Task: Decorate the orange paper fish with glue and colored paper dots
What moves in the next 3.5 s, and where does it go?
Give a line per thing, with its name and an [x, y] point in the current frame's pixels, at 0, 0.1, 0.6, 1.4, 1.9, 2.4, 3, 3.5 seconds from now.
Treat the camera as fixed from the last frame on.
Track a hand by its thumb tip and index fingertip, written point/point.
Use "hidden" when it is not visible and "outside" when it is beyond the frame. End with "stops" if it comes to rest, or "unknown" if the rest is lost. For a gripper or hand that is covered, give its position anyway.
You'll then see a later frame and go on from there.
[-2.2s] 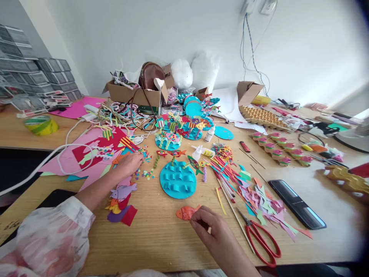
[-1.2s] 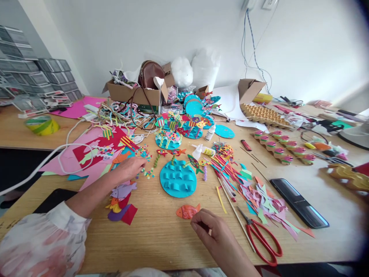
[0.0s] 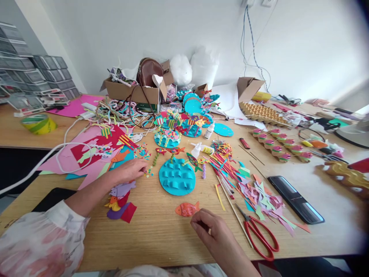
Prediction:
blue paper dot: hidden hidden hidden [154, 182] [157, 189] [152, 200] [145, 205] [146, 206]
left hand: [141, 171]/[142, 173] [141, 170]/[142, 172] [139, 169]/[142, 169] [154, 182]/[155, 179] [155, 190]/[157, 185] [133, 172]/[133, 167] [137, 177]/[139, 177] [140, 172]/[142, 174]
right hand: [195, 223]/[194, 231] [195, 223]/[194, 232] [193, 223]/[193, 232] [165, 190]/[162, 191] [161, 191]/[159, 195] [157, 200]/[153, 204] [151, 206]/[148, 208] [150, 213]/[147, 216]

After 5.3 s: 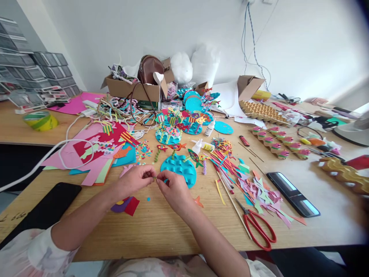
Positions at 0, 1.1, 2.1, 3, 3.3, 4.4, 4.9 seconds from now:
green paper dot: [156, 178] [157, 181] hidden hidden hidden [176, 186] [181, 191]
right hand: [159, 180]/[155, 181] [161, 183]/[158, 185] [171, 179]/[169, 182] [175, 191]/[174, 198] [177, 189]/[175, 195] [178, 188]/[176, 189] [185, 193]/[183, 197]

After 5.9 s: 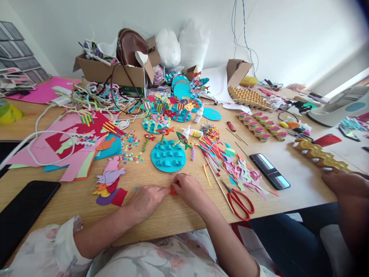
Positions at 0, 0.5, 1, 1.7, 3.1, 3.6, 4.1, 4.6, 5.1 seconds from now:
left hand: [161, 194]/[167, 192] [161, 194]/[167, 193] [161, 194]/[167, 193] [161, 195]/[168, 193] [142, 164]/[146, 161] [130, 151]/[133, 153] [126, 156]/[129, 156] [127, 155]/[130, 157] [126, 153]/[129, 155]
right hand: [177, 184]/[173, 186] [177, 184]/[174, 186] [177, 183]/[174, 185] [176, 184]/[172, 187] [174, 183]/[171, 188] [169, 186]/[166, 192] [174, 187]/[170, 193] [193, 179]/[190, 184] [191, 181]/[188, 186]

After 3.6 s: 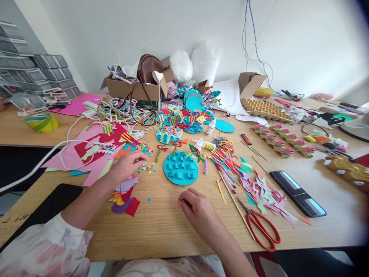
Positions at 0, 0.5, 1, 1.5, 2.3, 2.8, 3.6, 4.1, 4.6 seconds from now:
left hand: [145, 161]/[147, 163] [139, 165]/[143, 165] [141, 165]/[143, 167] [140, 162]/[143, 164] [136, 167]/[137, 169] [136, 168]/[135, 170] [152, 170]/[148, 169] [162, 182]/[161, 180] [163, 184]/[161, 184]
right hand: [182, 200]/[178, 206] [187, 202]/[183, 208] [207, 195]/[204, 200] [205, 197]/[202, 202] [201, 197]/[198, 203] [202, 198]/[198, 204] [183, 192]/[179, 196] [163, 183]/[161, 182] [163, 185]/[163, 188]

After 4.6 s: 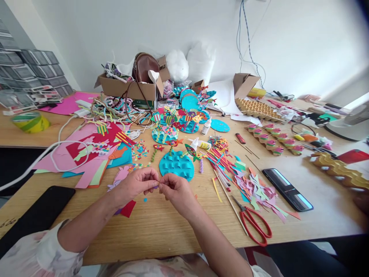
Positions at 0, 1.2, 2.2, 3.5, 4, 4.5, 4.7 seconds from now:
yellow paper dot: [159, 183] [166, 186] [183, 203] stops
left hand: [159, 184]/[157, 184] [166, 189]/[164, 190] [169, 206]/[173, 212] [170, 207]/[173, 210] stops
right hand: [159, 185]/[159, 188] [169, 188]/[167, 191] [188, 203]/[184, 206] [186, 201]/[184, 203] [186, 202]/[183, 206] stops

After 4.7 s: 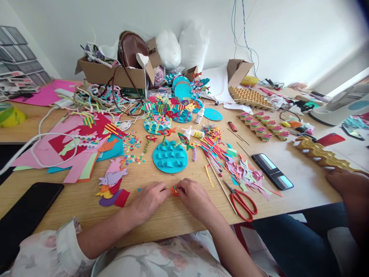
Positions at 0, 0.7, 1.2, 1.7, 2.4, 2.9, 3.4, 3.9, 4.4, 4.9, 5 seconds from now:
red paper dot: hidden hidden hidden hidden hidden hidden hidden hidden [146, 171] [158, 186] [159, 181]
lilac paper fish: [114, 178] [114, 178] [114, 178] [114, 178] [114, 178] [108, 186] [108, 187] [108, 187] hidden hidden hidden
left hand: [164, 195]/[169, 196] [152, 177]/[153, 179] [133, 162]/[136, 159] [134, 163]/[139, 165] [122, 161]/[125, 163] [106, 164]/[112, 169] [119, 160]/[122, 162] [118, 157]/[118, 160] [144, 168]/[142, 174] [156, 182]/[156, 189] [156, 183]/[158, 185]
right hand: [180, 189]/[177, 193] [181, 188]/[177, 194] [175, 191]/[171, 196] [175, 191]/[170, 197] [177, 193]/[173, 199] [177, 194]/[173, 199] [180, 194]/[176, 200] [180, 195]/[176, 201] [160, 175]/[157, 183] [158, 179]/[161, 185] [160, 176]/[163, 183]

